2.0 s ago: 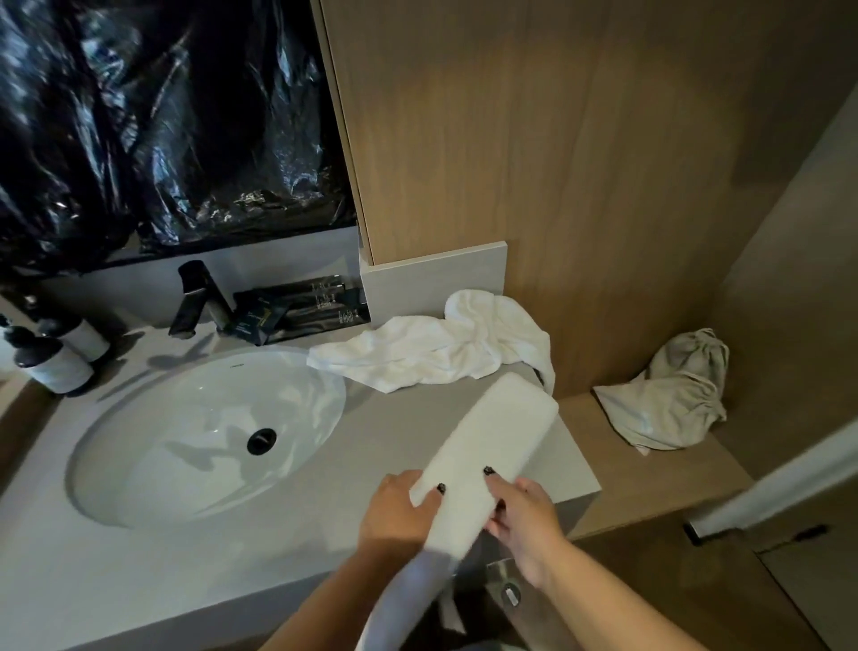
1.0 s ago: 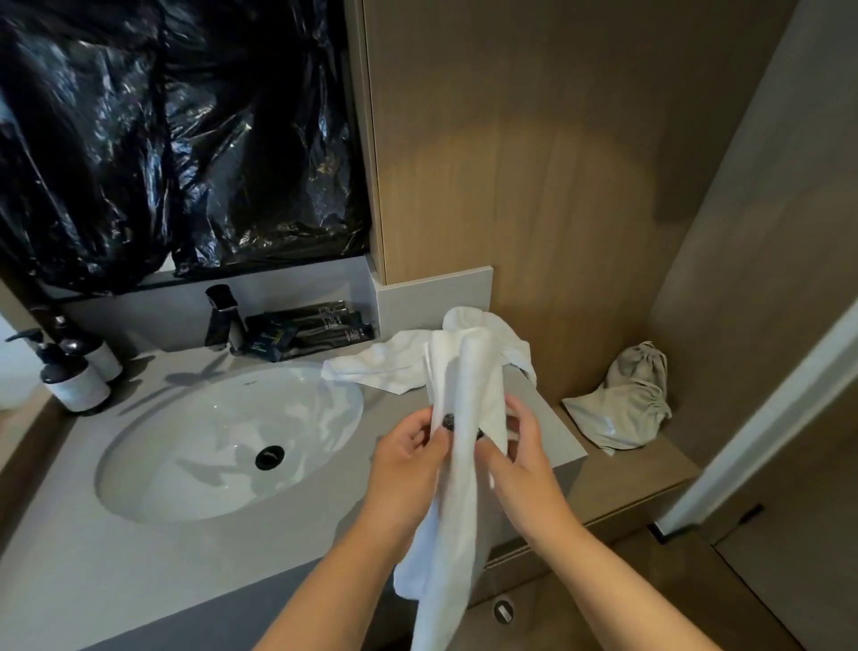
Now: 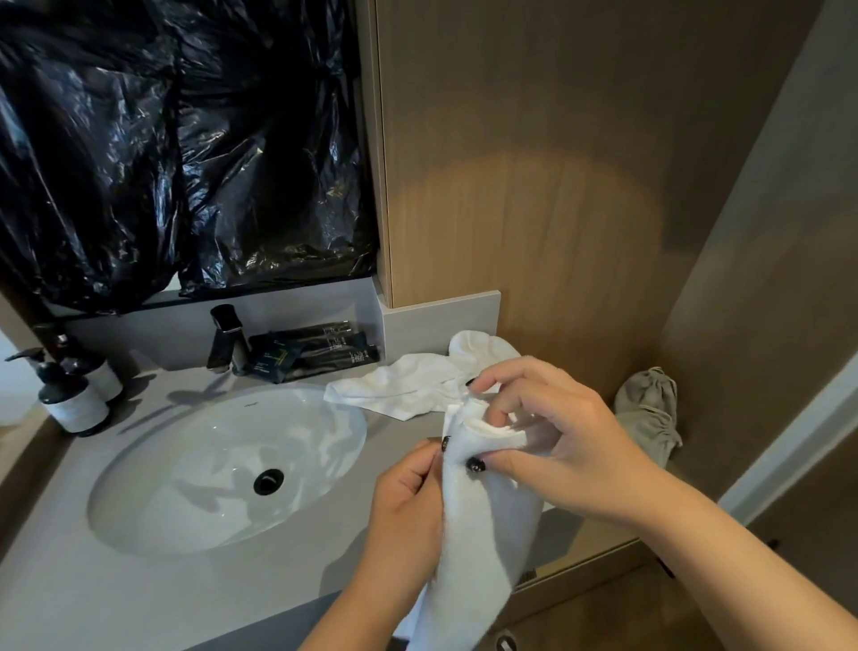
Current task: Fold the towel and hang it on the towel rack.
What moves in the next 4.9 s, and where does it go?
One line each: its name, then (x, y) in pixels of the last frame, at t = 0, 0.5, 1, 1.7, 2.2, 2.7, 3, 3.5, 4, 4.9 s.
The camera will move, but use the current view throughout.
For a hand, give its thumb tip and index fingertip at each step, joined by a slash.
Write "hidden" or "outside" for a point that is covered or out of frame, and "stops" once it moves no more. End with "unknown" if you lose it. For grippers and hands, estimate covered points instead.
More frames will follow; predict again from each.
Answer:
white towel with yellow stripe: (479, 523) (473, 519) (459, 510) (459, 529) (458, 526) (468, 399) (456, 373) (516, 337) outside hidden
left hand: (468, 448)/(480, 460) (439, 441)/(470, 445) (436, 434)/(465, 436) (465, 492)/(449, 441) (474, 497)/(449, 438) (443, 258)/(439, 260) (418, 193)/(412, 209) (531, 81)/(519, 109) outside outside
right hand: (476, 455)/(483, 431) (465, 457)/(476, 431) (470, 456)/(481, 438) (463, 466)/(454, 416) (480, 450)/(485, 413) (457, 440)/(460, 393) (454, 466)/(460, 431) (544, 277)/(541, 246) outside unknown

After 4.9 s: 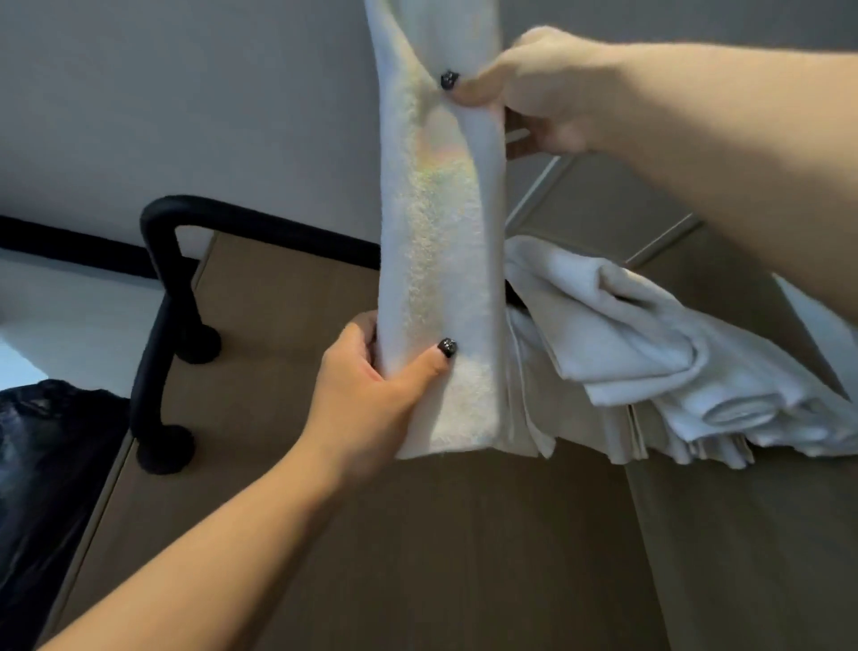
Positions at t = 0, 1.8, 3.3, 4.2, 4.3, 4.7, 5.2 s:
white towel with yellow stripe: (442, 215) (442, 334) (446, 322) stops
left hand: (459, 350)/(419, 321) (423, 355)/(422, 366) (526, 447)/(498, 418) (553, 360)/(526, 366) (557, 370)/(521, 359) (566, 381)/(527, 374) (579, 400)/(543, 423)
right hand: (441, 96)/(452, 99) (434, 300)/(427, 229) (602, 408)/(564, 308) (588, 479)/(559, 412) (594, 472)/(560, 407) (610, 479)/(580, 414) (680, 466)/(635, 369)

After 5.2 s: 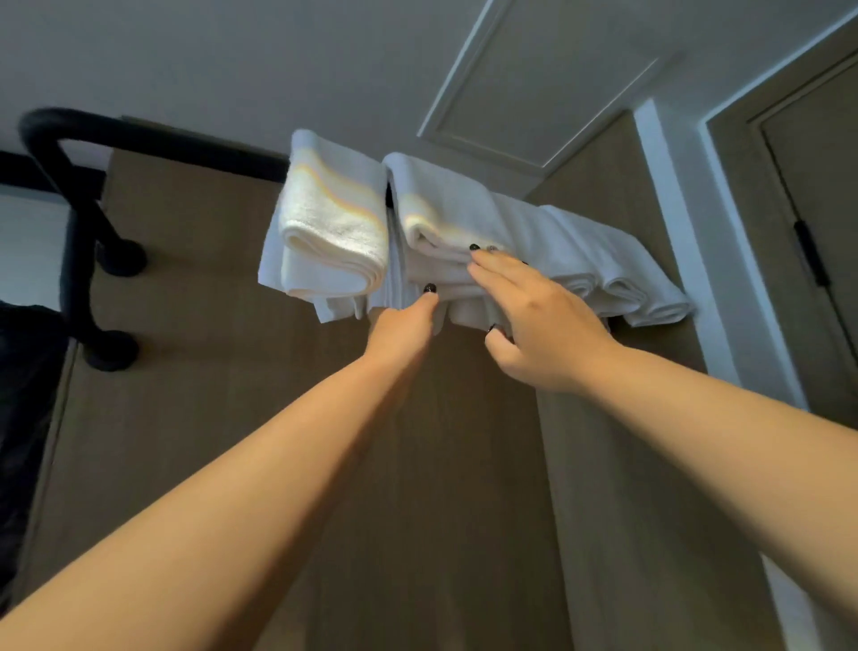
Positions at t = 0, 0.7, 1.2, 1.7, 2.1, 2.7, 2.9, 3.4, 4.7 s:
left hand: (434, 287)/(419, 309) outside/(108, 533) outside outside outside outside outside outside unknown
right hand: (494, 329)/(470, 260) outside/(252, 497) outside outside outside outside outside outside unknown

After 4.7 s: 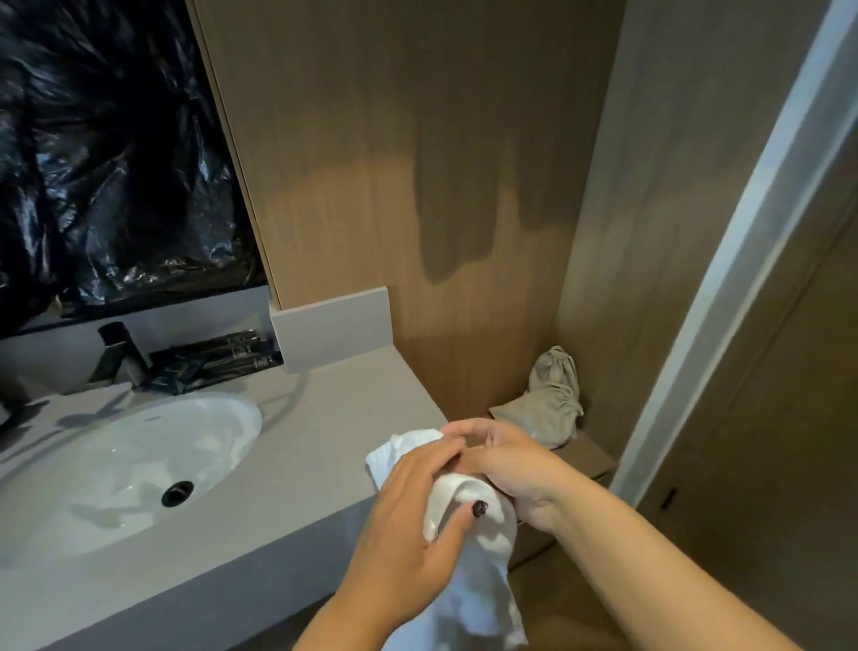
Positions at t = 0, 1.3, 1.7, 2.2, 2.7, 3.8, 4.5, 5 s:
white towel with label: (463, 544) outside hidden outside outside outside outside outside
left hand: (479, 501)/(469, 441) outside outside (167, 626)/outside outside outside outside outside
right hand: (441, 464)/(436, 439) outside outside outside outside outside outside outside

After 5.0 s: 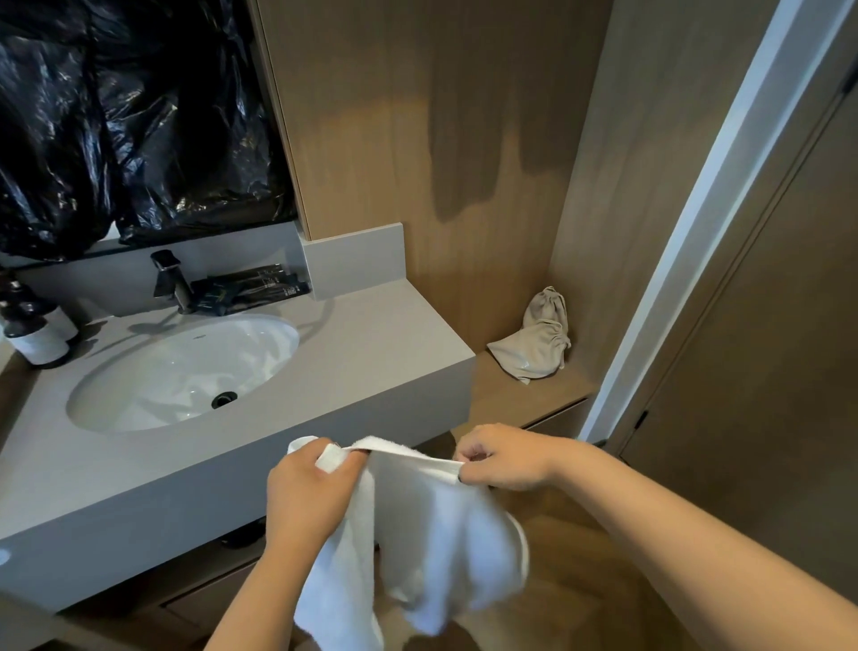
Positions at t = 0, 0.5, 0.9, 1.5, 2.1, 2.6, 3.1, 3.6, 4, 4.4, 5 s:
white towel with label: (409, 530) (424, 492) (404, 475) (460, 518) (422, 498) (450, 517) (429, 494) (441, 510) (446, 475) (467, 422) (469, 427)
left hand: (354, 443)/(339, 471) (306, 436)/(296, 474) (292, 425)/(286, 462) (388, 409)/(385, 418) (412, 411)/(424, 406) (418, 405)/(422, 395) (416, 417)/(433, 398) (456, 456)/(440, 449) (410, 464)/(377, 483) (370, 434)/(332, 449) (334, 404)/(335, 410)
right hand: (464, 474)/(483, 477) (482, 455)/(517, 458) (530, 430)/(555, 442) (466, 437)/(441, 431) (455, 433)/(474, 457) (431, 400)/(441, 417) (443, 397)/(434, 382) (460, 362)/(457, 375) (518, 310)/(514, 328) (586, 289)/(577, 305) (578, 329)/(569, 335)

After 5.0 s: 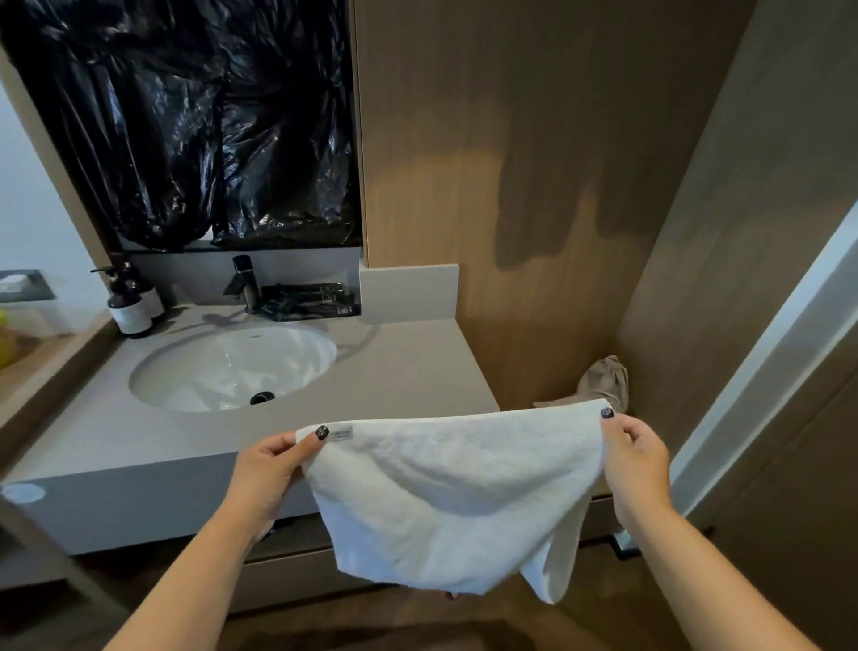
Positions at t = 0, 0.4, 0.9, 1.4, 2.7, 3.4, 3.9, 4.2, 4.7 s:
white towel with label: (453, 497) (407, 445) (392, 404) (397, 397) (388, 382) (393, 389) stops
left hand: (321, 435)/(325, 440) (313, 383)/(309, 387) (324, 334)/(313, 338) (323, 326)/(316, 325) (435, 368)/(432, 346) (441, 384)/(441, 363) (444, 388)/(446, 369) (422, 369)/(414, 355) (385, 347)/(374, 333)
right hand: (606, 417)/(594, 421) (540, 393)/(532, 385) (484, 343)/(483, 337) (451, 327)/(454, 317) (485, 375)/(481, 362) (510, 418)/(511, 431) (505, 406)/(506, 403) (432, 377)/(439, 356) (411, 350)/(403, 333)

